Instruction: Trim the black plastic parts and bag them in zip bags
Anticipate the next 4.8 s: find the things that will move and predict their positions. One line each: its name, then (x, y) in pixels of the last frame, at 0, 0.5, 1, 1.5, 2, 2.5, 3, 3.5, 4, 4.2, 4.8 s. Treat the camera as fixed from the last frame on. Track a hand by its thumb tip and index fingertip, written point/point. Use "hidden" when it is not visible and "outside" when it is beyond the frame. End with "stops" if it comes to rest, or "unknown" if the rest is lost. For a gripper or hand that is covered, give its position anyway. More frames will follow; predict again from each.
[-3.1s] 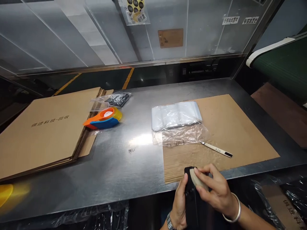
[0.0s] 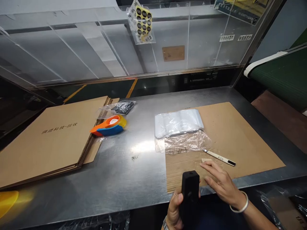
black plastic shell: (190, 197) (198, 198) (198, 193) (201, 209) (201, 211) (200, 210) (199, 207) (187, 201) (178, 188) (174, 183) (167, 183)
slim utility knife: (220, 158) (220, 158) (220, 158) (220, 158) (220, 158) (220, 158) (220, 158) (214, 155) (217, 171) (209, 207) (196, 218)
left hand: (183, 195)/(194, 190) (195, 208)/(205, 198) (203, 205)/(201, 186) (188, 192)/(209, 195) (190, 193)/(210, 198) (190, 192)/(212, 208) (190, 188)/(211, 207) (181, 182)/(195, 180) (170, 177)/(182, 178) (165, 175)/(179, 175) (153, 179)/(173, 173)
right hand: (205, 177)/(199, 166) (205, 206)/(198, 192) (205, 213)/(202, 182) (213, 211)/(205, 187) (212, 204)/(206, 193) (212, 203)/(211, 200) (208, 198)/(205, 192) (214, 155)/(213, 153) (218, 172)/(219, 181) (204, 203)/(206, 216) (193, 216)/outside

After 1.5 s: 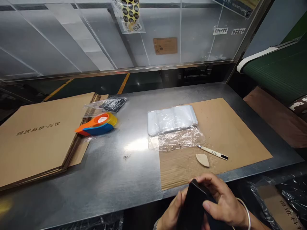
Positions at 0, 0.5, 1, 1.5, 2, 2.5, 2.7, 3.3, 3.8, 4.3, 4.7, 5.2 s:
black plastic shell: (194, 206) (194, 207) (193, 206) (192, 203) (181, 198) (171, 185) (168, 181) (159, 182) (156, 183) (152, 186) (142, 193) (138, 199)
slim utility knife: (213, 152) (213, 152) (213, 152) (213, 152) (208, 150) (211, 166) (202, 202) (189, 214) (188, 214) (187, 216) (182, 213) (176, 214)
left hand: (181, 189)/(202, 191) (183, 190)/(203, 193) (183, 189)/(205, 202) (183, 185)/(204, 202) (174, 179)/(188, 177) (163, 175)/(176, 176) (157, 174)/(172, 172) (145, 178)/(166, 171) (142, 185)/(163, 173) (138, 191)/(158, 173) (125, 208)/(147, 181) (121, 216)/(143, 186)
right hand: (206, 207)/(198, 183) (205, 200)/(199, 189) (205, 199)/(204, 195) (201, 194)/(198, 188) (208, 151)/(207, 149) (211, 167)/(212, 176) (197, 199)/(199, 211) (186, 213)/(191, 228) (186, 213)/(190, 226) (183, 216)/(191, 228) (185, 216)/(177, 207) (186, 216)/(175, 201)

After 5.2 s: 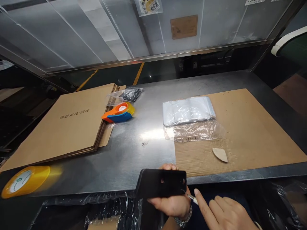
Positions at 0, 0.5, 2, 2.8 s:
black plastic shell: (162, 183) (163, 183) (176, 175) (182, 173)
slim utility knife: (199, 204) (201, 203) (226, 191) (228, 191)
left hand: (147, 196)/(165, 172) (149, 195)/(166, 172) (163, 173)/(178, 164) (169, 165)/(187, 163)
right hand: (210, 208)/(196, 191) (215, 206)/(198, 191) (213, 193)/(206, 181) (212, 188)/(220, 196)

